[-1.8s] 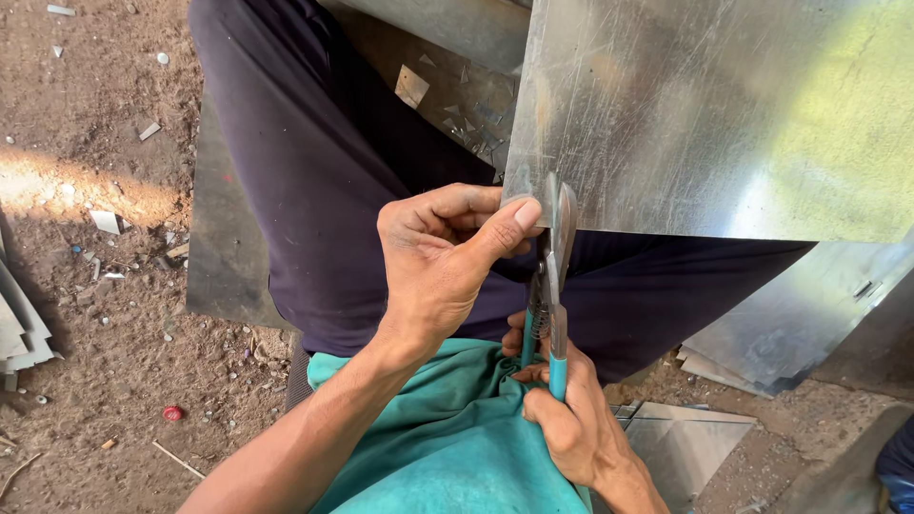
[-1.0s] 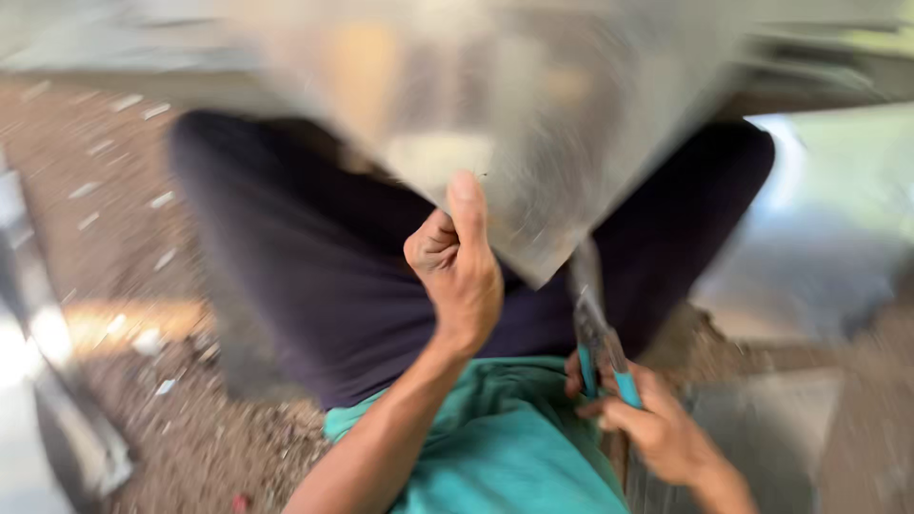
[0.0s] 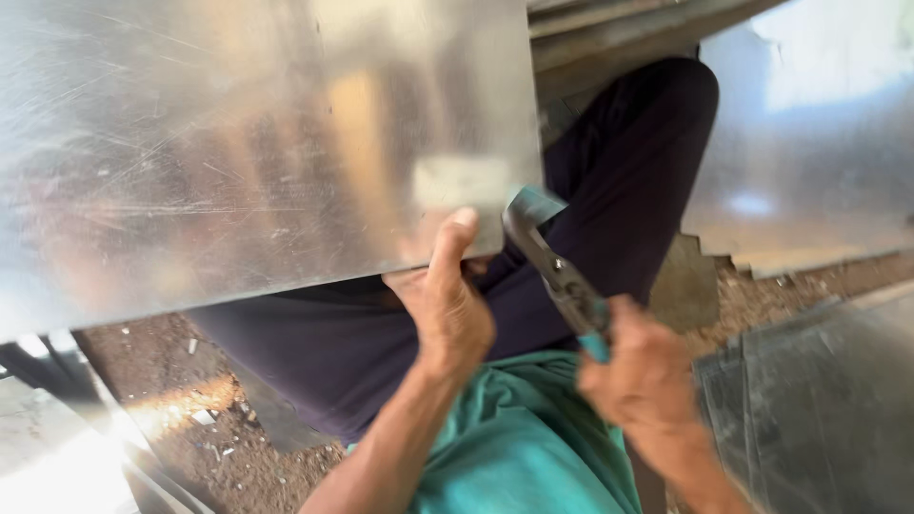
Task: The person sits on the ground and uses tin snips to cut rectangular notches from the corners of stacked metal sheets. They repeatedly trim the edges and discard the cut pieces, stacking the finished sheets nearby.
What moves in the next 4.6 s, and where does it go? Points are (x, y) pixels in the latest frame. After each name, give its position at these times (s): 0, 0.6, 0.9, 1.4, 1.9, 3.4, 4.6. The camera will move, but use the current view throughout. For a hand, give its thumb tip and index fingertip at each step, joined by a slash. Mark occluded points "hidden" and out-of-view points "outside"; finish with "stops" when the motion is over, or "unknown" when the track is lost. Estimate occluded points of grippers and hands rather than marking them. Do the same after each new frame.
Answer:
tin snips with teal handles: (560, 278) (544, 327) (548, 299) (556, 285) (583, 256) (427, 286) (518, 258)
scratched galvanized metal sheet: (264, 143) (296, 123) (764, 116) (832, 124) (810, 133) stops
galvanized metal sheet with small rectangular hole: hidden hidden outside outside outside (290, 118) (264, 174)
left hand: (482, 185)/(463, 176) (497, 280)/(488, 239) (741, 236)/(722, 220) (825, 244)/(817, 205) (280, 180)/(209, 148) (192, 188)/(226, 228) (443, 206)/(439, 190)
right hand: (580, 335)/(588, 310) (562, 358)/(567, 331) (566, 358)/(562, 350) (570, 347)/(566, 339) (594, 329)/(582, 320) (452, 358)/(450, 354) (501, 342)/(493, 327)

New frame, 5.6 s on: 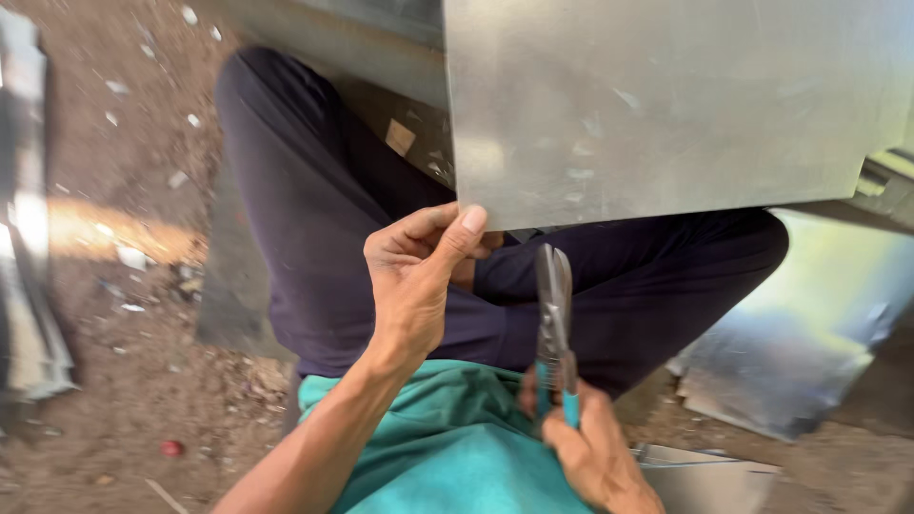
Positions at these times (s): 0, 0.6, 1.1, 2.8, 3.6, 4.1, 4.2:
tin snips with teal handles: (554, 340) (521, 286) (568, 331) (616, 352) (492, 292) (518, 291) (531, 307)
galvanized metal sheet with small rectangular hole: (678, 107) (641, 105) (615, 107) (549, 107) (603, 108) (640, 119) (635, 105)
left hand: (459, 210)/(466, 208) (460, 217)/(467, 207) (469, 105)/(477, 173) (160, 93)/(167, 76) (419, 218)/(430, 208) (477, 73)/(454, 142) (458, 97)/(459, 161)
right hand: (555, 425)/(533, 387) (521, 377)/(503, 342) (576, 401)/(547, 365) (592, 413)/(581, 410) (483, 389)/(462, 336) (511, 375)/(506, 373) (546, 384)/(530, 371)

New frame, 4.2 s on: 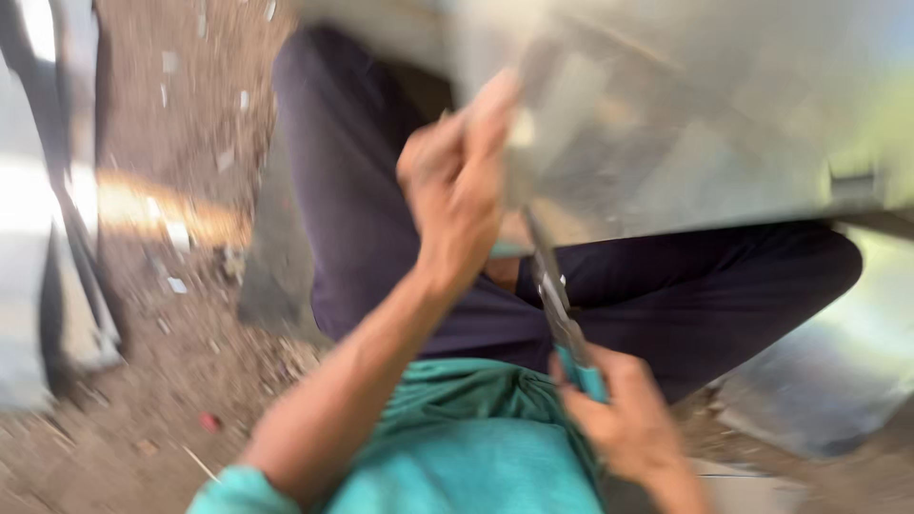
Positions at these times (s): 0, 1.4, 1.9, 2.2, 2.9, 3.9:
tin snips with teal handles: (560, 314) (657, 353) (628, 346) (563, 326) (552, 287) (655, 312)
galvanized metal sheet with small rectangular hole: (685, 107) (457, 78) (601, 123) (711, 126) (707, 127) (501, 82)
left hand: (497, 99)/(494, 165) (706, 235)/(668, 206) (425, 122)/(443, 126) (500, 220)/(504, 214) (527, 113)/(503, 155) (700, 245)/(691, 225)
right hand: (574, 396)/(557, 380) (649, 398)/(648, 387) (598, 416)/(589, 405) (552, 421)/(527, 363) (539, 365)/(531, 362) (608, 375)/(597, 346)

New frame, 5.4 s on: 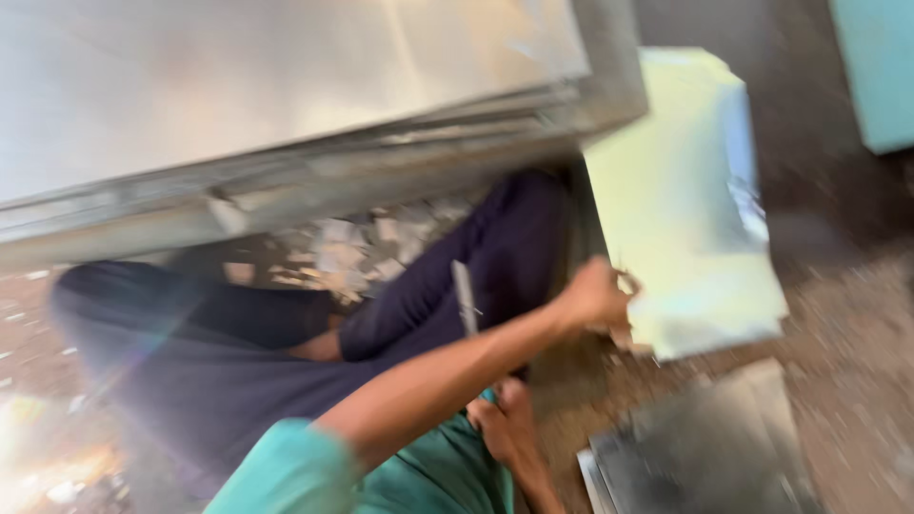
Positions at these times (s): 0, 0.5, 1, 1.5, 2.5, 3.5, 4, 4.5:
tin snips with teal handles: (470, 326) (466, 306) (342, 372) (288, 346) (413, 320) (430, 302) (434, 314) (295, 347)
galvanized metal sheet with small rectangular hole: (685, 200) (647, 179) stops
plain galvanized metal sheet: (271, 79) (271, 79) (193, 141) (206, 180) (162, 264) (141, 262) (103, 257) (233, 185)
left hand: (644, 285)/(644, 274) (170, 248)/(109, 222) (159, 349)/(179, 334) (135, 343)/(154, 321) (303, 269)/(310, 260) (304, 238)/(313, 242) outside (152, 330)/(170, 316)
right hand: (479, 390)/(481, 395) (482, 373)/(478, 367) (370, 445)/(355, 403) (308, 427)/(296, 386) (406, 408)/(393, 362) (448, 360)/(448, 344) (445, 388)/(439, 387) (306, 431)/(300, 386)

